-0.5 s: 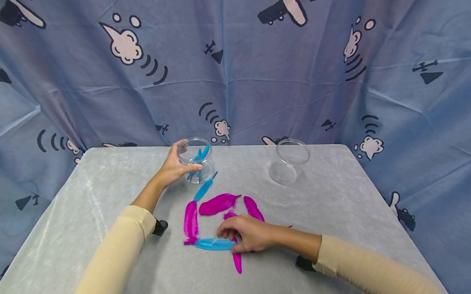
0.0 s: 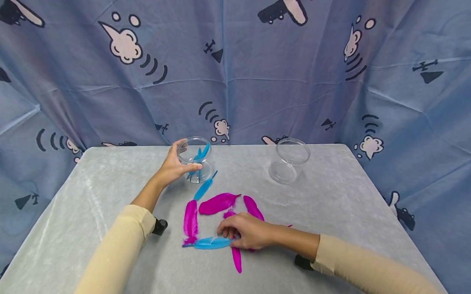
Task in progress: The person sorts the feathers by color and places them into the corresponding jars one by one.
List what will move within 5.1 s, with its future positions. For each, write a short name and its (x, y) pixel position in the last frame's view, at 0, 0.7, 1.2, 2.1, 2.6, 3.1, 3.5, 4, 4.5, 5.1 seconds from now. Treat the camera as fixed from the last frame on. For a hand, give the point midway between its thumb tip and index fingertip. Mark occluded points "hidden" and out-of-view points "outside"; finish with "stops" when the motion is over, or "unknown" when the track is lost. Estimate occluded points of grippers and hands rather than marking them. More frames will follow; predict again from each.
blue feather: (211, 243) (212, 242) (215, 225) (230, 178) (230, 151) (226, 136) (221, 132) (212, 136) (205, 149) (200, 156)
right hand: (232, 241) (234, 234) (239, 213) (250, 164) (252, 135) (246, 115) (241, 111) (230, 115) (217, 130) (209, 140)

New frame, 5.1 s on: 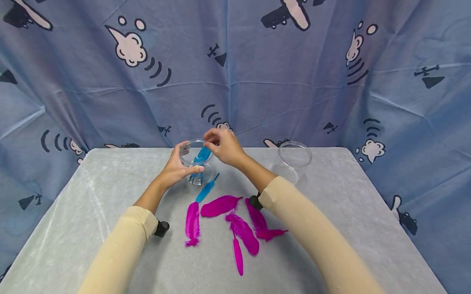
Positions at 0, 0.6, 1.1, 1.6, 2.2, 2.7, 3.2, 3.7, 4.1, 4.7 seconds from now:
right hand: (212, 143) (209, 149) (226, 146) (228, 161) (227, 172) (226, 174) (227, 176) (227, 178) (228, 179) (232, 172)

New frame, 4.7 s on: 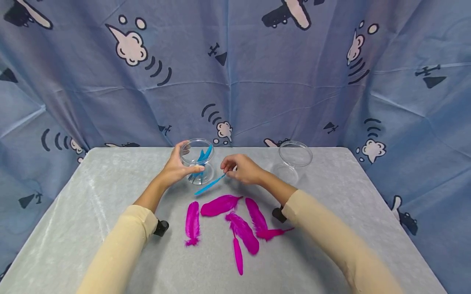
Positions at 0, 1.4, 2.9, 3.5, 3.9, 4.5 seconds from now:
blue feather: (209, 186) (216, 136) (203, 157) (202, 161) hidden hidden
right hand: (232, 172) (237, 124) (217, 144) (215, 148) (224, 138) (289, 130)

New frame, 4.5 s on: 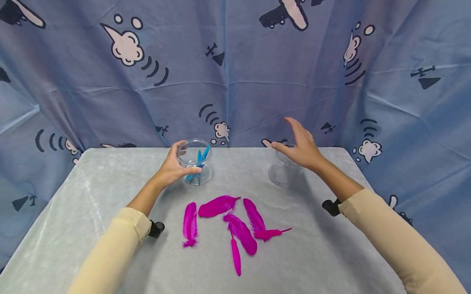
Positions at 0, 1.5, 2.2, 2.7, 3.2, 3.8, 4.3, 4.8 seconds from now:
fluffy magenta feather: (190, 224) (190, 224) (190, 224) (189, 226) (195, 217) (220, 203) (247, 179) (259, 162)
left hand: (201, 154) (199, 197) (202, 199) (203, 206) (207, 196) (225, 180) (238, 160) (248, 148)
right hand: (286, 131) (301, 150) (298, 154) stops

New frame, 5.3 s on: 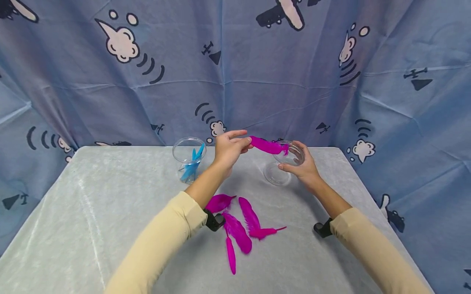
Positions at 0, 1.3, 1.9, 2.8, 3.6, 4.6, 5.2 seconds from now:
fluffy magenta feather: (269, 147) (289, 155) (282, 173) stops
broad magenta feather: (217, 203) (217, 203) (217, 203) (217, 203) (217, 203) (216, 203) (223, 188)
left hand: (258, 136) (281, 142) (291, 152) (253, 177) (213, 193) (211, 200) (216, 182)

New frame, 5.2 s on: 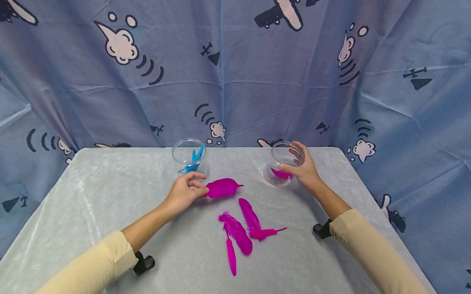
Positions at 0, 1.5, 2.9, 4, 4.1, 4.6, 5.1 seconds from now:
broad magenta feather: (222, 189) (266, 148) (285, 155) (278, 168) stops
left hand: (216, 183) (259, 140) (280, 144) (266, 179) (260, 183) (240, 198) (235, 213)

